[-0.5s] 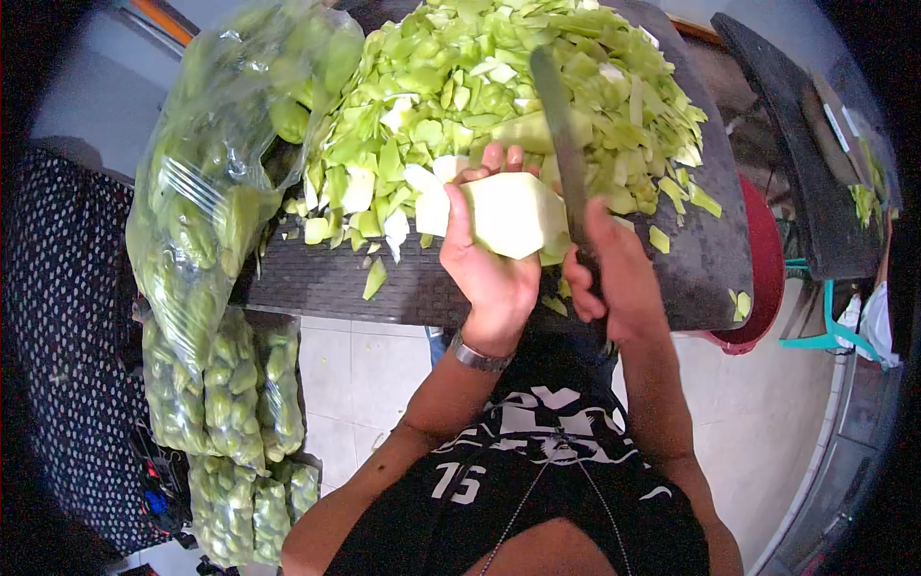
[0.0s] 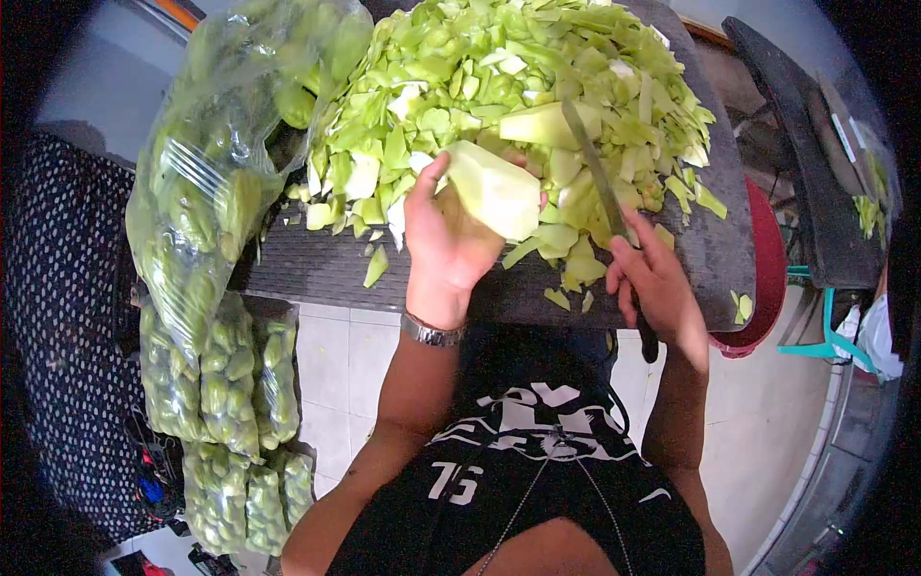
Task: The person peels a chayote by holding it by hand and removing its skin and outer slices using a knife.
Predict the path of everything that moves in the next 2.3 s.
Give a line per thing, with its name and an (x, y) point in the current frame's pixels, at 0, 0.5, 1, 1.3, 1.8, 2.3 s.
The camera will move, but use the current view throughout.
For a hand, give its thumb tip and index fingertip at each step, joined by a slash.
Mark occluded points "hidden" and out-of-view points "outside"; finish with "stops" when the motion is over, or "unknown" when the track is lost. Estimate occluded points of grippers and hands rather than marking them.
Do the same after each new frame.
peeled pale green chayote: (494, 190) (493, 168) (499, 167) (503, 163) (501, 171) (490, 161)
large knife with black handle: (609, 209) (583, 258) (571, 260) (572, 265) (616, 250) (560, 252)
left hand: (442, 154)/(493, 142) (453, 132)/(495, 124) (462, 130)/(510, 130) (459, 132)/(520, 129) (457, 135)/(505, 129) (443, 134)/(485, 117)
right hand: (616, 240)/(612, 213) (605, 306)/(603, 246) (600, 306)/(599, 247) (592, 315)/(588, 256) (619, 293)/(626, 239) (615, 315)/(582, 262)

